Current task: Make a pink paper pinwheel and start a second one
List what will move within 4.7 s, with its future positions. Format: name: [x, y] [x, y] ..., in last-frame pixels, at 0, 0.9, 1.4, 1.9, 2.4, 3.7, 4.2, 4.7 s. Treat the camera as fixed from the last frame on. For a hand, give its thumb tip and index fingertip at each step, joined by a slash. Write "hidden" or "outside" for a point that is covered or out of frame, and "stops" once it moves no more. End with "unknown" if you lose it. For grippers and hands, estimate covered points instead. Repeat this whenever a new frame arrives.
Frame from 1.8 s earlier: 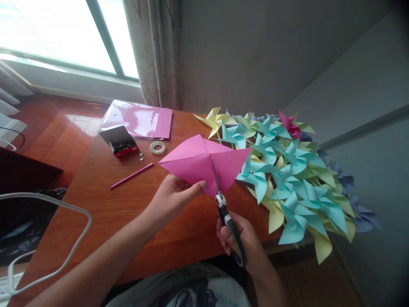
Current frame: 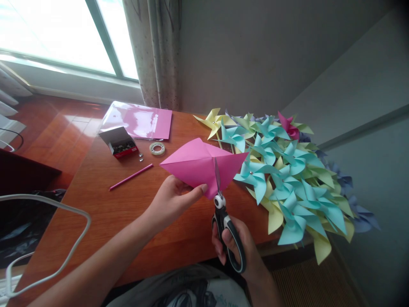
pink paper square: [206, 161] [205, 160] [176, 158] [181, 159] [186, 162] [211, 175] [212, 176] [208, 187]
black and white scissors: [222, 214] [222, 212] [227, 222] [233, 196] [227, 186] [226, 181] stops
left hand: [211, 187]/[208, 185] [210, 187]/[208, 185] [186, 166]/[184, 171] [189, 168]/[187, 173] [196, 174]/[192, 179] [215, 197]/[216, 190] [198, 170]/[199, 164] [201, 178]/[200, 170]
right hand: [223, 230]/[215, 236] [221, 226]/[216, 233] [219, 245]/[225, 245] [238, 212]/[240, 205] [231, 197]/[235, 193] [234, 177]/[230, 168] [228, 183]/[229, 179] [245, 177]/[232, 174]

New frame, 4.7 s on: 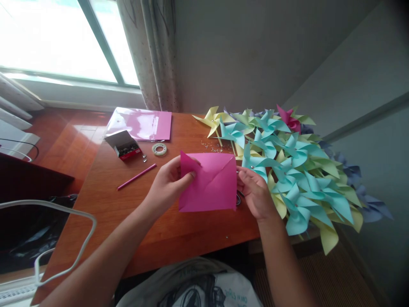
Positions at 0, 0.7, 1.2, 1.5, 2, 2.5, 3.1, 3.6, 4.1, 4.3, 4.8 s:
pink paper square: [208, 182] [194, 196] [191, 196] [192, 197] [190, 195] [190, 195] [186, 183] [179, 171] [187, 189] [189, 190] [194, 190]
left hand: [200, 173]/[200, 166] [200, 176]/[204, 174] [198, 176]/[202, 177] [198, 176]/[202, 177] [196, 174]/[199, 175] [196, 174]/[199, 175] [185, 164]/[185, 164] [174, 163]/[174, 161] [188, 168]/[189, 169] [191, 170]/[192, 170] [197, 167]/[197, 169]
right hand: [243, 170]/[231, 169] [206, 179]/[201, 178] [230, 234]/[236, 234] [229, 236]/[235, 230] [227, 193]/[224, 197] [237, 249]/[226, 234] [210, 208]/[202, 195] [195, 153]/[193, 154] [213, 141]/[208, 143] [217, 141]/[214, 144] [219, 142]/[215, 144]

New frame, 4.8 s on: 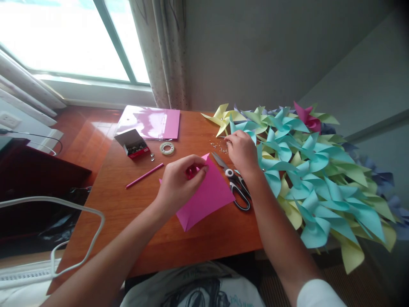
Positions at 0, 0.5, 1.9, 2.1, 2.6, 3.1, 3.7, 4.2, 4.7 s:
left hand: [205, 169]/[205, 171] [212, 163]/[210, 166] [209, 167]/[209, 172] [210, 166]/[209, 170] [212, 162]/[209, 166] [211, 160]/[208, 168] [213, 166]/[209, 172] stops
right hand: [228, 142]/[224, 144] [214, 153]/[211, 151] [211, 160]/[211, 159] [210, 161]/[209, 162] [211, 164]/[207, 164] [212, 166]/[208, 166] [211, 165]/[211, 163] stops

